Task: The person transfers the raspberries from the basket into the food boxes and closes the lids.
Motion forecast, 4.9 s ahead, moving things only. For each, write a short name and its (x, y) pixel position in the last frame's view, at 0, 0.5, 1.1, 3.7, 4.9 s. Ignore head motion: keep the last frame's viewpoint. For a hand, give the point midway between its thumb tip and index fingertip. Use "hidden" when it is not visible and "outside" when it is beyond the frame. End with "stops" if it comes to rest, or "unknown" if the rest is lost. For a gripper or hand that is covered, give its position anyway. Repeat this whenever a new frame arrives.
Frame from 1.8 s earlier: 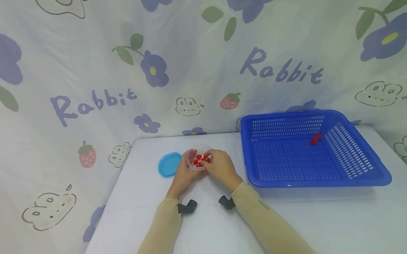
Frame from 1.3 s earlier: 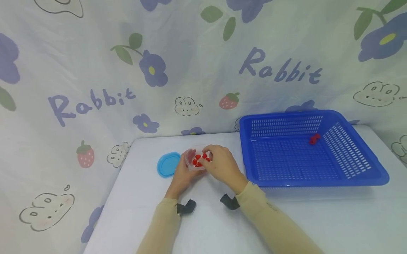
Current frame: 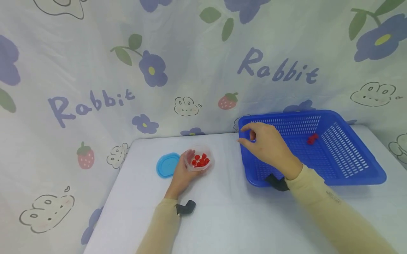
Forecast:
red raspberry: (313, 138) hidden hidden hidden (280, 131)
right hand: (234, 137) (259, 125) (286, 122) (302, 131) (273, 135)

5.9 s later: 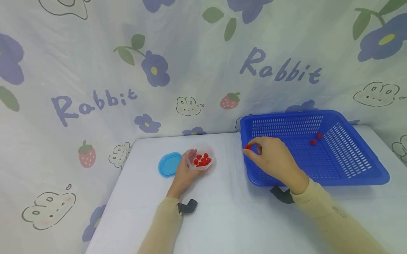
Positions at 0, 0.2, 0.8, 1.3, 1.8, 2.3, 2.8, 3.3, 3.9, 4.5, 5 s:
red raspberry: (248, 147) (242, 150) (220, 155) (207, 157) (205, 159) (204, 160) (205, 160) (204, 160) hidden hidden hidden
right hand: (240, 151) (233, 153) (212, 157) (199, 159) (197, 159) (196, 161) (197, 160) (195, 162) (196, 158) (222, 143) (252, 133)

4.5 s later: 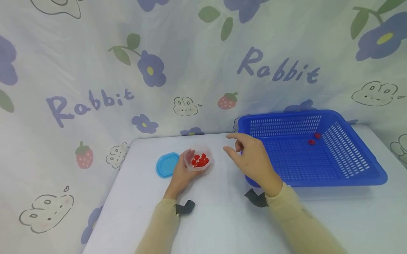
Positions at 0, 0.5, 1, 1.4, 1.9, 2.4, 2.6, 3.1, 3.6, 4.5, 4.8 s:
red raspberry: (312, 143) (312, 143) (312, 143) (312, 143) (312, 143) (311, 143) (310, 142) (307, 137) (304, 132) (292, 130) (282, 132)
right hand: (219, 144) (250, 133) (276, 122) (292, 118) (306, 132) (308, 141) (307, 142) (306, 138) (301, 136) (285, 133) (275, 136)

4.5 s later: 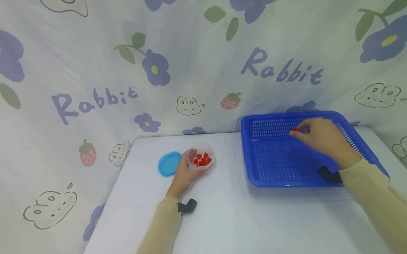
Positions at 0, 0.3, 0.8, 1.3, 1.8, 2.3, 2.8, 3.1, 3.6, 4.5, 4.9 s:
red raspberry: (296, 131) (286, 133) (264, 143) (244, 151) (223, 157) (210, 158) (203, 157) (199, 156) (198, 156) hidden hidden
right hand: (288, 133) (279, 136) (256, 147) (236, 155) (214, 159) (202, 159) (195, 158) (191, 156) stops

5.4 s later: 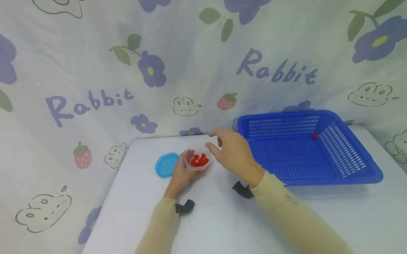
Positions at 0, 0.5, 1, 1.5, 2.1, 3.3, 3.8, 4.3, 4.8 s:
red raspberry: (315, 135) (315, 135) (315, 135) hidden hidden hidden hidden hidden (305, 131)
right hand: (201, 141) (235, 124) (264, 117) (287, 120) (304, 131) (310, 137) unknown

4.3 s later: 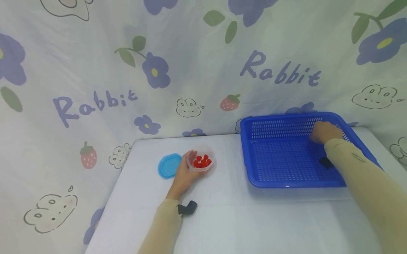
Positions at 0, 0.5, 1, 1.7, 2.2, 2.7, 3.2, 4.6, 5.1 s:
red raspberry: hidden (309, 132) (296, 132) (273, 139) (254, 145) (234, 150) (213, 156) (201, 157) (201, 158)

